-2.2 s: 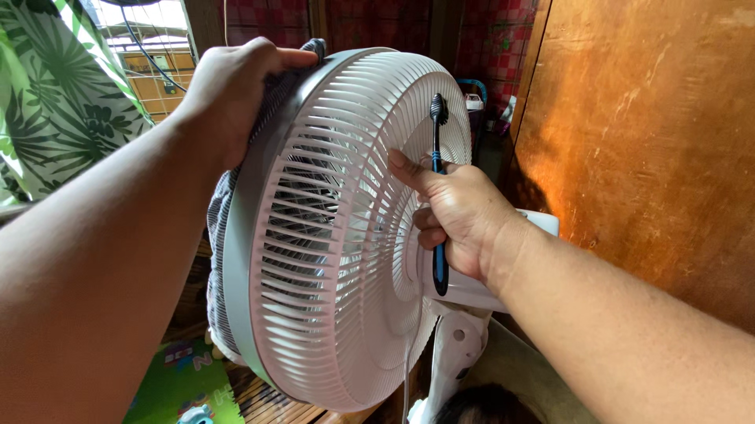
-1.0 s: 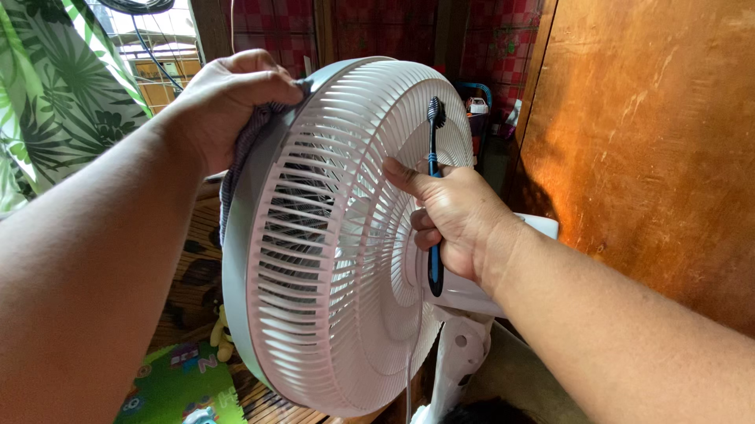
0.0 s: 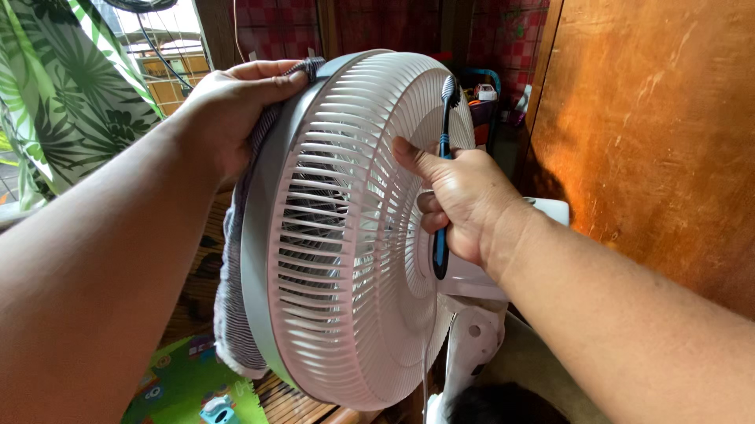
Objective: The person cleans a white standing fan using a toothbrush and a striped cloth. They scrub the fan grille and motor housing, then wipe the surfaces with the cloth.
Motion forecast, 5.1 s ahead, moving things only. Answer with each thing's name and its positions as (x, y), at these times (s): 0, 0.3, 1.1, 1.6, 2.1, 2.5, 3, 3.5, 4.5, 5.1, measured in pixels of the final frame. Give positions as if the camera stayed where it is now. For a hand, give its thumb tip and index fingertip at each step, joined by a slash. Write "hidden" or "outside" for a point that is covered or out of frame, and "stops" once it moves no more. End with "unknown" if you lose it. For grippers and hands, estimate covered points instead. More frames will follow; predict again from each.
white standing fan: (372, 233) (369, 235) (369, 240) (373, 240) (385, 209) (385, 209) (385, 209) (385, 209) (385, 209) (402, 221)
blue and black toothbrush: (444, 174) (442, 175) (450, 190) (490, 179) (576, 155) (583, 172) (559, 182) (537, 132) (521, 136) (505, 152)
striped cloth: (236, 224) (248, 172) (239, 175) (346, 2) (438, 167) (493, 267) (455, 295) (469, 272) (433, 290) (380, 333)
left hand: (304, 67)/(309, 70) (319, 70)/(316, 71) (306, 69)/(292, 78) (348, 9)/(332, 9) unknown
right hand: (397, 145)/(408, 161) (398, 144)/(410, 161) (401, 176)/(413, 162) (453, 168)/(456, 154) (547, 146)/(544, 132) (555, 186)/(550, 175) (535, 186)/(527, 192) (535, 129)/(523, 141) (507, 143)/(492, 136) (509, 172)/(476, 148)

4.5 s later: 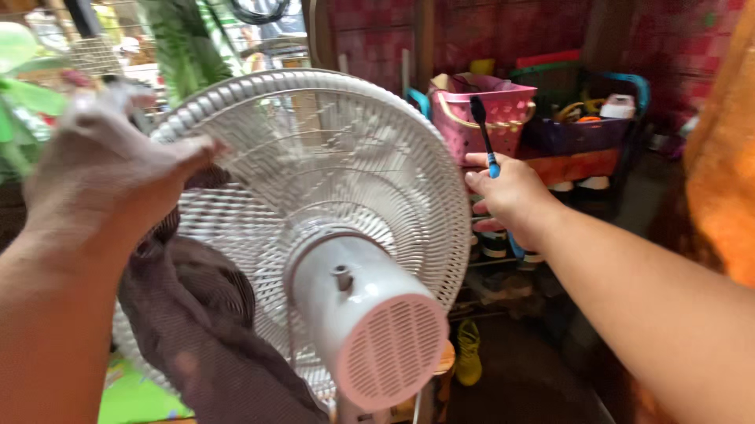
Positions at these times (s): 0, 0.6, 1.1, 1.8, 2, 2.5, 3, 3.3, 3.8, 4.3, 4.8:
white standing fan: (316, 247) (317, 244) (323, 243) (328, 235) (319, 229) (315, 242) (315, 242) (315, 242) (315, 242) (315, 242) (326, 283)
blue and black toothbrush: (495, 174) (472, 191) (484, 196) (486, 201) (482, 194) (438, 166) (220, 301) (126, 267) outside (70, 246) (126, 237)
striped cloth: (201, 324) (106, 342) (118, 349) (130, 363) (100, 353) outside (1, 360) outside outside (20, 318) (88, 305)
left hand: (210, 160)/(148, 117) (201, 249)/(131, 155) (202, 258)/(121, 147) (197, 258)/(125, 140) (170, 253)/(113, 142) (77, 211)/(103, 192) (32, 231)/(53, 220) (28, 214)/(49, 208) outside (68, 220)/(81, 237) (126, 222)/(128, 241)
right hand: (466, 182)/(460, 168) (462, 218)/(440, 179) (467, 225)/(450, 180) (469, 221)/(471, 167) (472, 218)/(470, 176) (402, 171)/(407, 162) (199, 277)/(219, 286) (107, 275)/(140, 250) outside (12, 272)/(33, 258) (46, 223)/(3, 164)

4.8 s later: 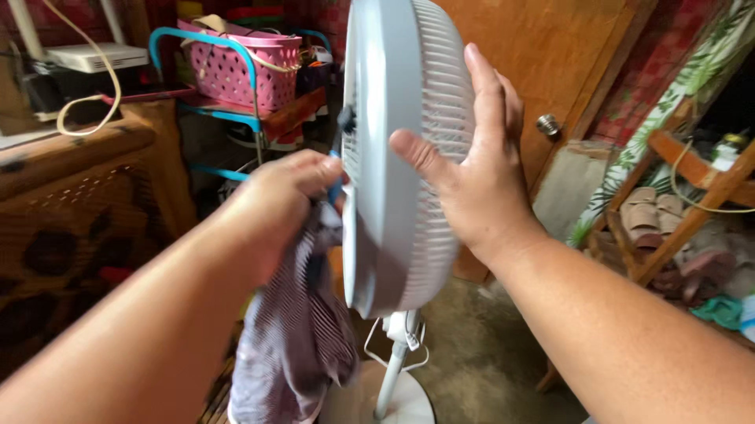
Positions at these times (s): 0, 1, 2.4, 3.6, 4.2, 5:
white standing fan: (407, 171) (409, 165) (412, 168) (410, 164) (408, 160) (404, 155)
blue and black toothbrush: (334, 188) (335, 211) (334, 213) (338, 201) (319, 203) (352, 207)
striped cloth: (295, 324) (277, 317) (271, 321) (284, 308) (299, 312) (344, 296)
left hand: (332, 169)/(343, 188) (340, 219)/(353, 221) (337, 216)/(352, 224) (331, 198)/(343, 210) (325, 182)/(342, 197) (337, 173)/(361, 176)
right hand: (403, 148)/(476, 61) (414, 136)/(464, 58) (413, 132)/(466, 59) (405, 130)/(454, 49) (399, 130)/(454, 54) (388, 131)/(442, 50)

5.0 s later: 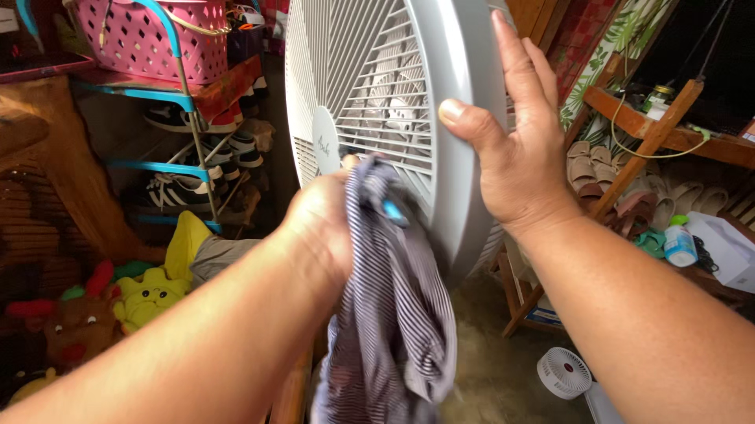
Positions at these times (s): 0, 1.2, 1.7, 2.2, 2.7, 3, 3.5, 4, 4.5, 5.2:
blue and black toothbrush: (380, 200) (407, 210) (362, 226) (369, 227) (390, 258) (367, 228) (341, 235) (371, 257) (345, 255) (381, 252)
striped cloth: (387, 300) (398, 315) (373, 338) (352, 335) (378, 356) (350, 340) (336, 341) (355, 352) (324, 354) (379, 355)
left hand: (355, 162)/(391, 164) (368, 164)/(409, 170) (352, 192)/(377, 209) (367, 196)/(387, 221) (373, 213)/(397, 236) (362, 201)/(380, 222) (335, 209)/(355, 227) (360, 219)/(380, 241) (340, 228)/(355, 248) (361, 214)/(382, 234)

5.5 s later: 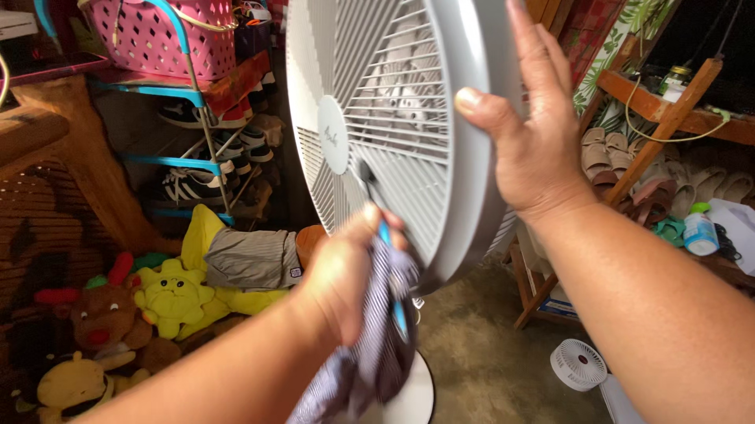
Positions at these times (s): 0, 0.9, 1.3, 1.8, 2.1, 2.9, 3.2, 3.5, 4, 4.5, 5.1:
blue and black toothbrush: (385, 238) (376, 259) (379, 268) (345, 242) (365, 268) (359, 286) (357, 247) (331, 268) (345, 231) (360, 255) (352, 298)
striped cloth: (372, 342) (355, 359) (361, 365) (325, 355) (355, 368) (342, 370) (334, 350) (317, 356) (329, 343) (343, 358) (328, 379)
left hand: (366, 192)/(389, 212) (374, 223)/(397, 246) (381, 241)/(401, 266) (340, 223)/(360, 240) (363, 239)/(383, 260) (347, 255)/(366, 276) (344, 230)/(360, 249) (335, 240)/(348, 257) (340, 215)/(356, 235) (353, 239)/(367, 258) (353, 268)/(365, 290)
right hand: (466, 102)/(509, 3) (451, 189)/(547, 109) (457, 183)/(554, 104) (453, 181)/(551, 108) (459, 183)/(552, 105) (464, 183)/(551, 104) (466, 183)/(553, 105) (470, 183)/(555, 105) (465, 181)/(555, 104) (465, 170)/(557, 95) (468, 171)/(559, 95)

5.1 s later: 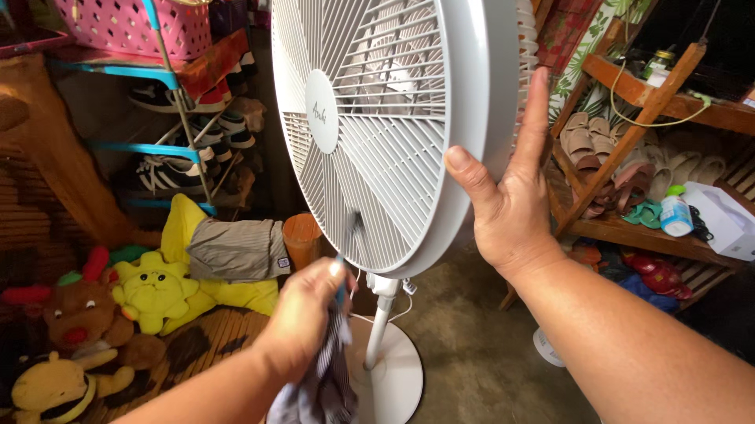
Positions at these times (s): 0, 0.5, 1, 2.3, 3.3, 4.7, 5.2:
white standing fan: (399, 120) (395, 125) (398, 125) (404, 122) (413, 157) (429, 107) (420, 104)
blue and black toothbrush: (340, 289) (328, 267) (327, 241) (344, 284) (350, 262) (475, 234) (466, 214)
striped cloth: (319, 371) (318, 365) (312, 354) (325, 370) (372, 419) (370, 338) (357, 328)
left hand: (339, 259)/(353, 280) (330, 258)/(343, 275) (324, 233)/(338, 253) (337, 236)/(353, 257) (336, 229)/(365, 237) (460, 139)/(387, 184) (448, 137)/(390, 182)
right hand: (454, 156)/(542, 76) (454, 157)/(540, 80) (457, 159)/(538, 87) (458, 158)/(543, 82) (478, 223)/(479, 198) (478, 231)/(476, 198) (465, 230)/(459, 209)

